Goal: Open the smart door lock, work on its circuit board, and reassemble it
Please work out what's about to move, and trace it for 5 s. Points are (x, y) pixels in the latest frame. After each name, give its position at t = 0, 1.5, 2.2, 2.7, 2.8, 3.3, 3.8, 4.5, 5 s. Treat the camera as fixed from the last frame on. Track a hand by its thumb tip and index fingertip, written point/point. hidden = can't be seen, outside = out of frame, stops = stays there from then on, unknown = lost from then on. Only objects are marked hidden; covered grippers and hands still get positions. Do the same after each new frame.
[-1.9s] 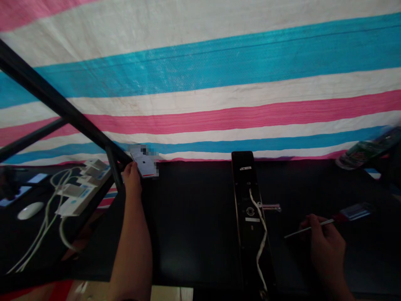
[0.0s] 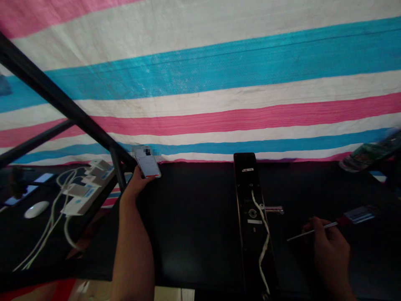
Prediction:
left hand: (156, 176)/(146, 163) (157, 175)/(147, 164) (148, 163)/(143, 163) (144, 162)/(142, 162) (149, 163)/(143, 162) (145, 161)/(134, 158) unknown

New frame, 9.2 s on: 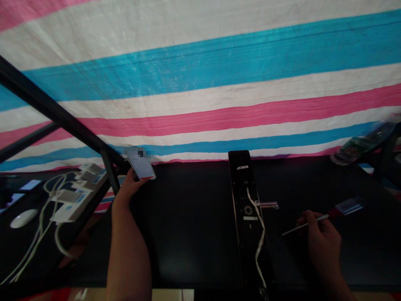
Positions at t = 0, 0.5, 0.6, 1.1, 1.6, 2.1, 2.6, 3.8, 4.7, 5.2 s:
left hand: (150, 177)/(141, 167) (149, 176)/(140, 167) (148, 176)/(141, 168) (145, 175)/(139, 169) (147, 175)/(142, 169) (144, 174)/(141, 169) (144, 176)/(140, 169) (144, 173)/(141, 170) (239, 208)/(231, 191) (239, 206)/(231, 190)

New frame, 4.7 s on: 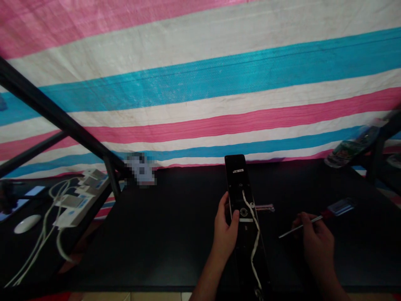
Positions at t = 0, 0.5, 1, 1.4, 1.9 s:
left hand: (236, 210)/(228, 194) (235, 208)/(228, 193) (237, 208)/(229, 191) (226, 205)/(227, 195) unknown

